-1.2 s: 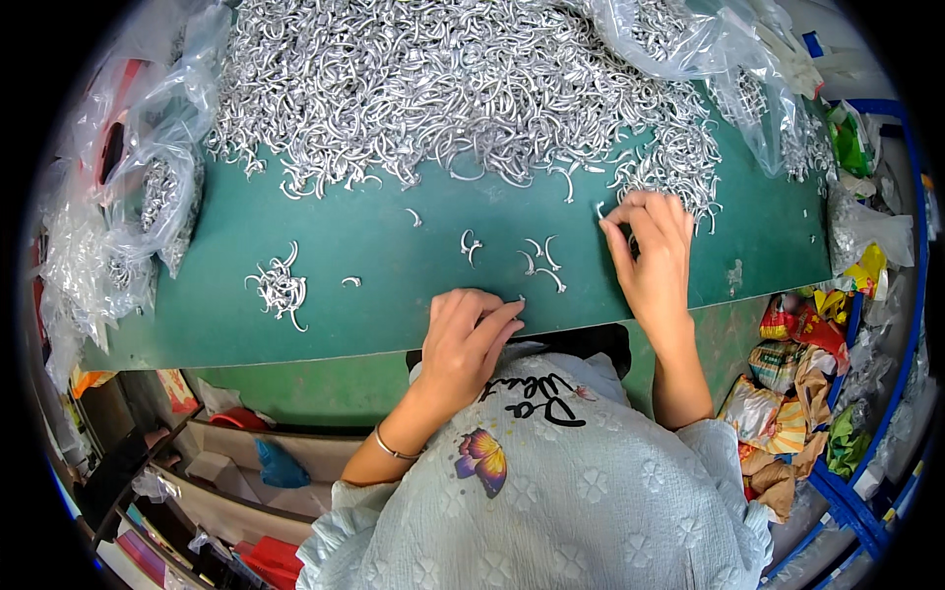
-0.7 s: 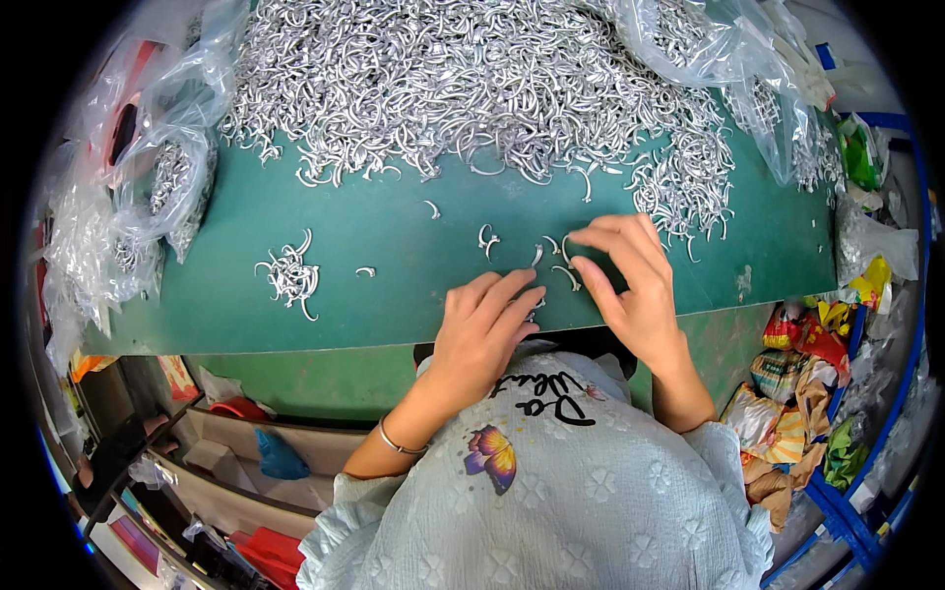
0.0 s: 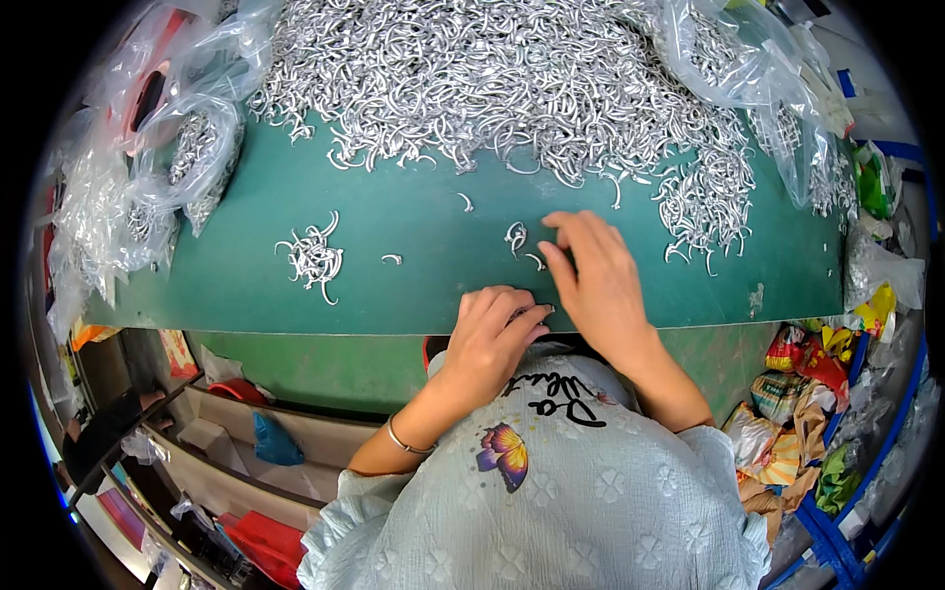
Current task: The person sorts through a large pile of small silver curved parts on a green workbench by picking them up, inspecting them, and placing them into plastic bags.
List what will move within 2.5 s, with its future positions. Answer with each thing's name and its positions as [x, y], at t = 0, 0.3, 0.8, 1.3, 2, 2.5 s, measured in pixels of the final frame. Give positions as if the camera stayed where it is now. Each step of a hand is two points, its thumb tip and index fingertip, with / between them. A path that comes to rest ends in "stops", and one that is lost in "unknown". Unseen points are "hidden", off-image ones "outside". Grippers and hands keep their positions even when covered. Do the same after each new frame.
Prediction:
small cluster of silver curved parts: [515, 237] [500, 234] [471, 244] [473, 251] [477, 261] [462, 264]
right hand: [540, 258]/[544, 232] [514, 247]/[514, 220] [474, 212]/[469, 193] [442, 272]/[426, 258] [493, 268]/[477, 241] [524, 205]/[507, 188]

